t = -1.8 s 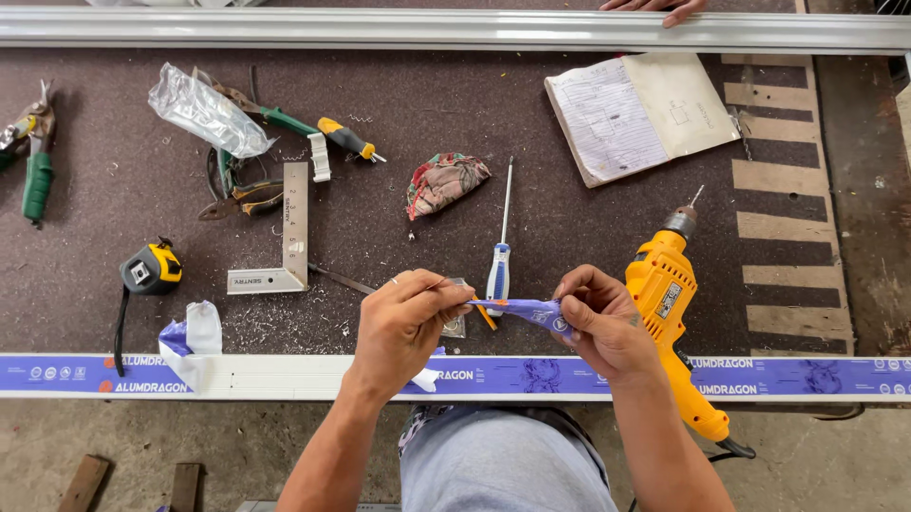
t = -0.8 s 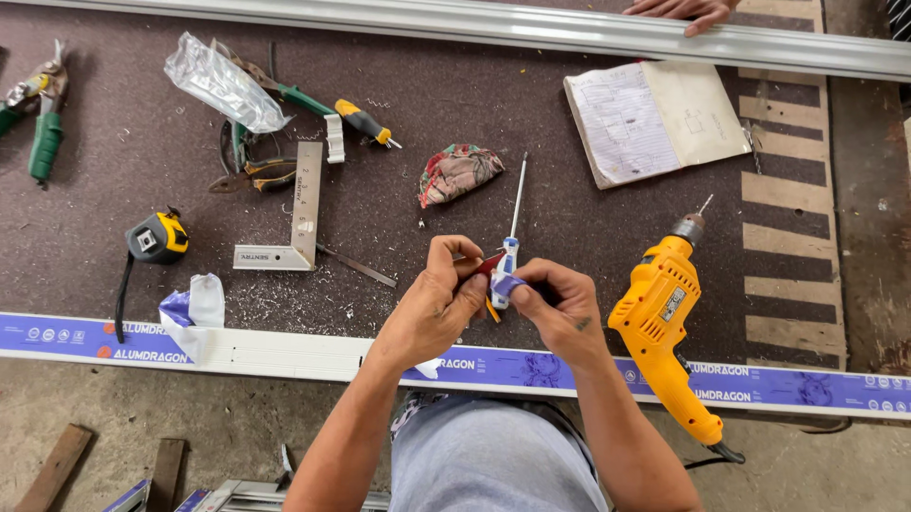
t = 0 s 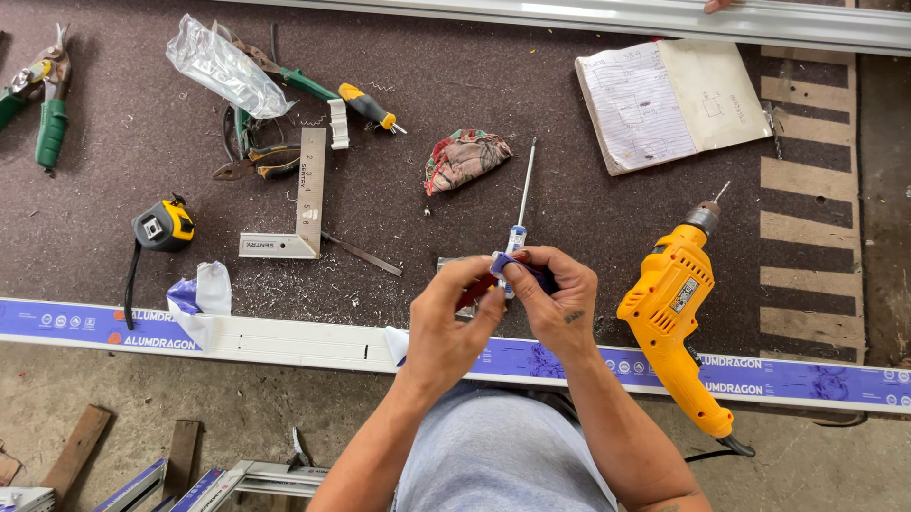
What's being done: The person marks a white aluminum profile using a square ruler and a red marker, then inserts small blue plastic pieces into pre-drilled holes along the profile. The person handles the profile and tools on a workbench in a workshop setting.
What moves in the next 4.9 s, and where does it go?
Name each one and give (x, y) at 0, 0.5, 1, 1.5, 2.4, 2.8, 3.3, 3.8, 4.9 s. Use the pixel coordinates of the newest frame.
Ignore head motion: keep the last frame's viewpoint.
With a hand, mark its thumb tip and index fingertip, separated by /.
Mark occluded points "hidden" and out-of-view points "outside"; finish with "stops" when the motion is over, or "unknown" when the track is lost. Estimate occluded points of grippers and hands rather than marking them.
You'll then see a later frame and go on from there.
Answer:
thin red marking tool: (478, 289) (494, 278) (502, 291) (518, 322) (514, 303) (516, 299) (517, 311) (519, 318) (522, 294)
strip of blue plastic film: (505, 266) (505, 281) (508, 294) (518, 325) (518, 305) (517, 302) (521, 314) (522, 323) (520, 300)
left hand: (499, 292)/(489, 259) (496, 291)/(496, 272) (492, 294)/(497, 305) (504, 323)/(509, 341) (509, 307)/(517, 319) (506, 305)/(515, 303) (511, 306)/(516, 315) (507, 304)/(513, 314) (513, 304)/(523, 295)
right hand: (509, 269)/(510, 260) (504, 284)/(504, 278) (504, 301)/(509, 294) (525, 329)/(524, 314) (518, 314)/(519, 307) (521, 310)/(529, 304) (517, 323)/(525, 323) (525, 333)/(530, 341) (527, 309)/(527, 302)

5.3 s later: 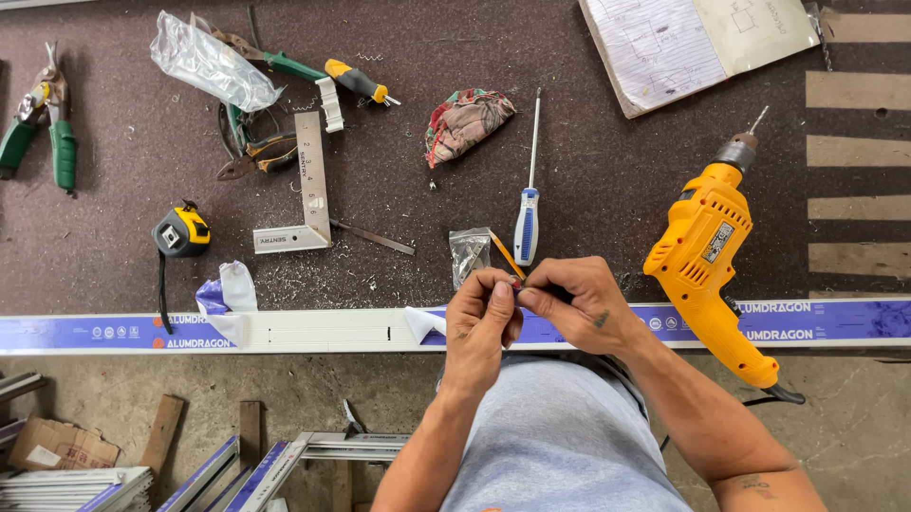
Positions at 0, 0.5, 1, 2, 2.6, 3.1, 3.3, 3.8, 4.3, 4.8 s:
thin red marking tool: (517, 287) (514, 285) (505, 307) (501, 303) (501, 293) (493, 287) (487, 291) (513, 290) (504, 301) (482, 283)
strip of blue plastic film: (520, 290) (518, 288) (510, 304) (508, 300) (514, 296) (495, 291) (490, 292) (515, 287) (503, 279) (547, 258)
left hand: (503, 285)/(515, 291) (504, 292)/(511, 292) (518, 316)/(506, 295) (487, 291)/(497, 290) (490, 288)/(503, 285) (483, 262)/(496, 275) (477, 260)/(490, 273) (502, 269)/(527, 274) (496, 282)/(516, 270) (503, 279)/(500, 261)
right hand: (520, 298)/(529, 296) (521, 296)/(526, 291) (517, 314)/(524, 302) (511, 298)/(522, 297) (502, 302)/(508, 298) (493, 300)/(507, 311) (492, 301)/(513, 313) (511, 292)/(502, 292) (510, 282)/(507, 273) (513, 278)/(510, 260)

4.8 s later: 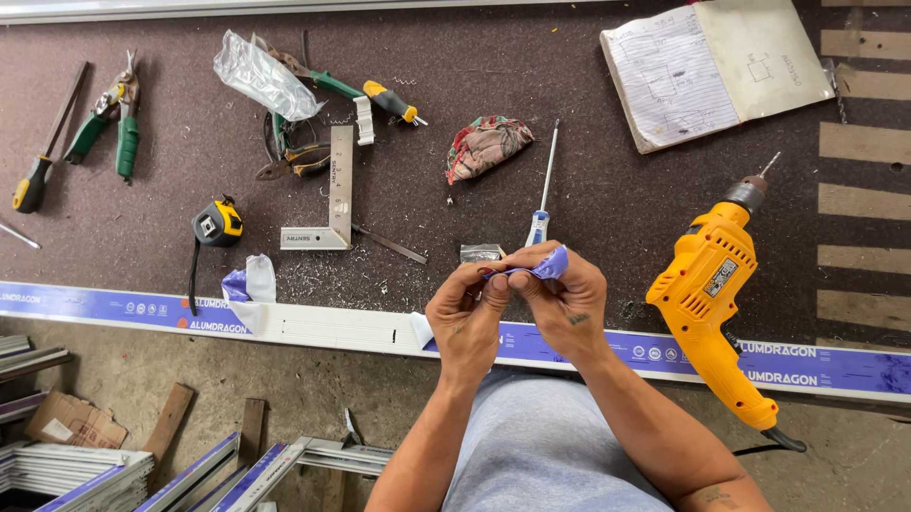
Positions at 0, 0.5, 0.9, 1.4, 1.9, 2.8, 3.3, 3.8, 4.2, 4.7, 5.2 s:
thin red marking tool: (484, 282) (501, 285) (511, 295) (518, 305) (502, 294) (474, 274) (476, 282) (464, 285) (455, 282) (472, 287) (506, 275)
strip of blue plastic film: (545, 265) (545, 283) (551, 270) (540, 256) (510, 312) (479, 286) (495, 295) (489, 265) (489, 274) (491, 266) (507, 265)
left hand: (504, 280)/(503, 265) (517, 293)/(513, 283) (521, 294)/(511, 304) (529, 313)/(511, 319) (504, 347)/(498, 339) (465, 267)/(469, 277) (474, 272)/(482, 280) (483, 288)/(477, 276) (480, 281)/(477, 271) (491, 281)/(481, 275) (512, 289)/(496, 287)
right hand: (512, 280)/(511, 263) (516, 275)/(519, 275) (520, 270)/(526, 274) (510, 263)/(518, 271) (506, 316)/(520, 334) (486, 302)/(480, 278) (475, 306)/(481, 296) (484, 266)/(485, 263) (491, 292)/(490, 255) (498, 255)/(493, 257) (510, 227)/(506, 244)

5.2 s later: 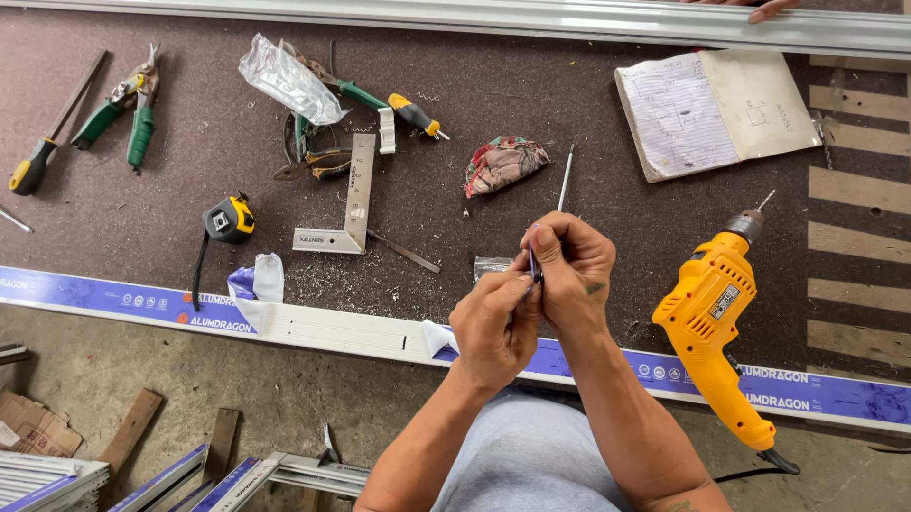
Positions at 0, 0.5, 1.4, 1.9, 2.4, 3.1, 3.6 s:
thin red marking tool: (532, 273) (508, 274) (498, 263) (513, 268) (516, 295) (472, 339) (406, 331)
strip of blue plastic film: (534, 263) (510, 257) (505, 257) (515, 254) (515, 262) (443, 309) (390, 306)
left hand: (538, 285)/(526, 280) (488, 261)/(496, 251) (506, 266)/(498, 254) (507, 264)/(508, 253) (519, 277)/(520, 262) (450, 323)/(456, 314) (372, 358)/(376, 355)
right hand: (538, 230)/(531, 247) (538, 231)/(527, 237) (534, 259)/(529, 258) (524, 259)/(518, 261) (528, 268)/(524, 251) (456, 307)/(447, 300) (392, 315)/(390, 309)

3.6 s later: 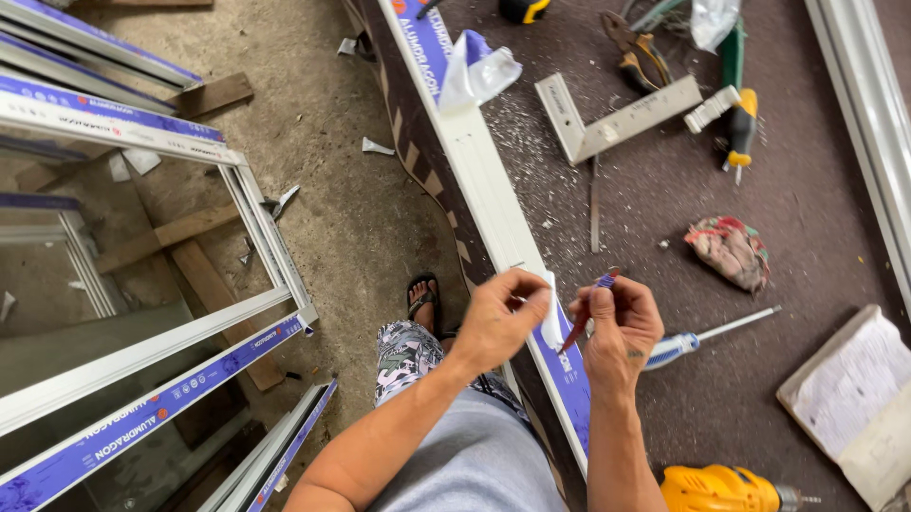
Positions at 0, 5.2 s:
thin red marking tool: (587, 311) (506, 254)
right hand: (596, 290)/(598, 283) (517, 269)/(502, 236)

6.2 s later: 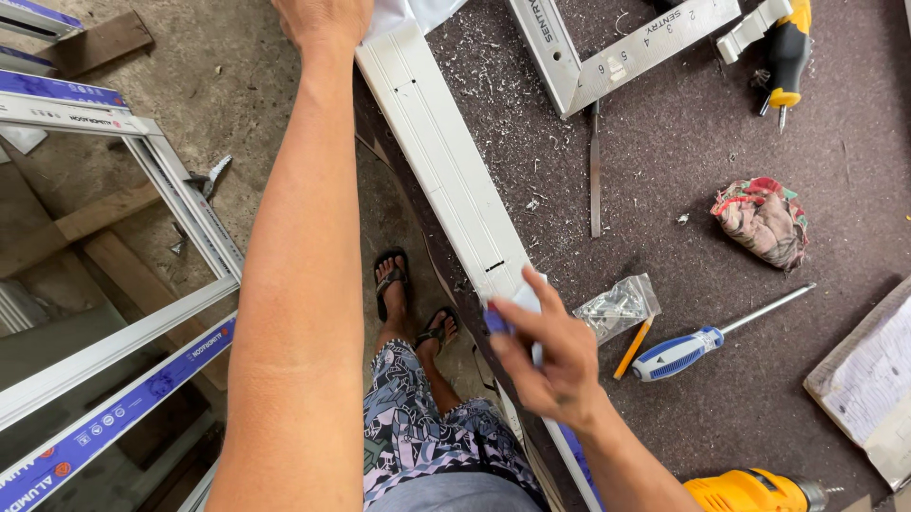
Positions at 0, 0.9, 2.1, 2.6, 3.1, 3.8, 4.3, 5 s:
thin red marking tool: (501, 324) (424, 107) (405, 77) (462, 244) (456, 150) (399, 93) (405, 97) (518, 218)
strip of blue plastic film: (495, 321) (421, 104) hidden hidden (453, 147) (397, 91) (446, 142) (517, 215)
right hand: (485, 346)/(477, 314) (427, 118)/(420, 88) (430, 105)/(409, 74) (477, 261)/(457, 223) (458, 163)/(454, 127) (403, 106)/(394, 77) (432, 117)/(414, 88) (518, 235)/(511, 196)

